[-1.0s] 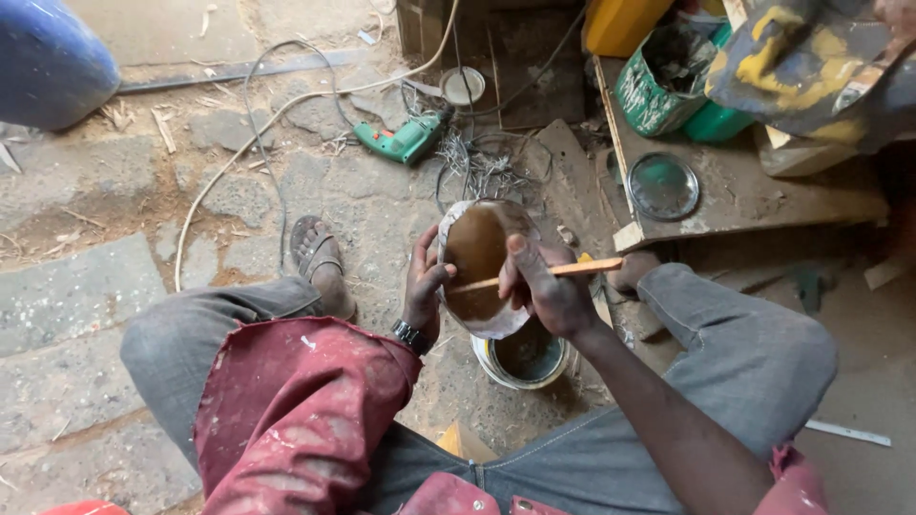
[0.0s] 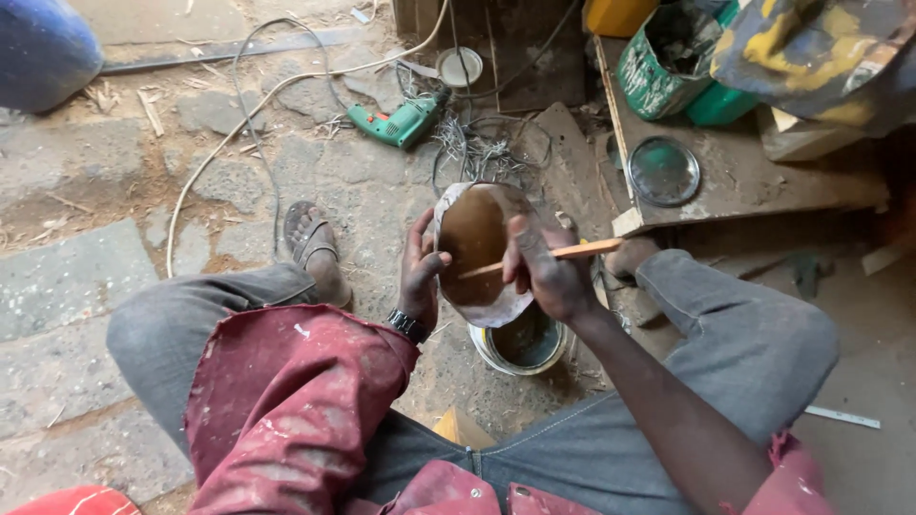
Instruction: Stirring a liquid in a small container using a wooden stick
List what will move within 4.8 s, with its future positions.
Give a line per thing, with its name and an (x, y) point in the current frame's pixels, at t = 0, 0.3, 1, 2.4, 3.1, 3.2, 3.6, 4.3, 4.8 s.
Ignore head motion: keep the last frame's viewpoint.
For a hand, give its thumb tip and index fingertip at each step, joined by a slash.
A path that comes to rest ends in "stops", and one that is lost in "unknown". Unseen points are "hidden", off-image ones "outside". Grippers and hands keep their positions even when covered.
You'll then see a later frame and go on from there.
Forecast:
wooden stirring stick: (541, 259) (546, 253) (534, 255) (535, 243) (543, 243) (551, 249) (542, 247) (547, 247) (522, 254)
right hand: (508, 220)/(500, 274) (515, 214)/(501, 267) (504, 222)/(502, 272) (510, 213)/(506, 263) (511, 214)/(508, 264) (510, 210)/(508, 263) (514, 221)/(503, 250) (513, 217)/(510, 260) (499, 229)/(496, 265)

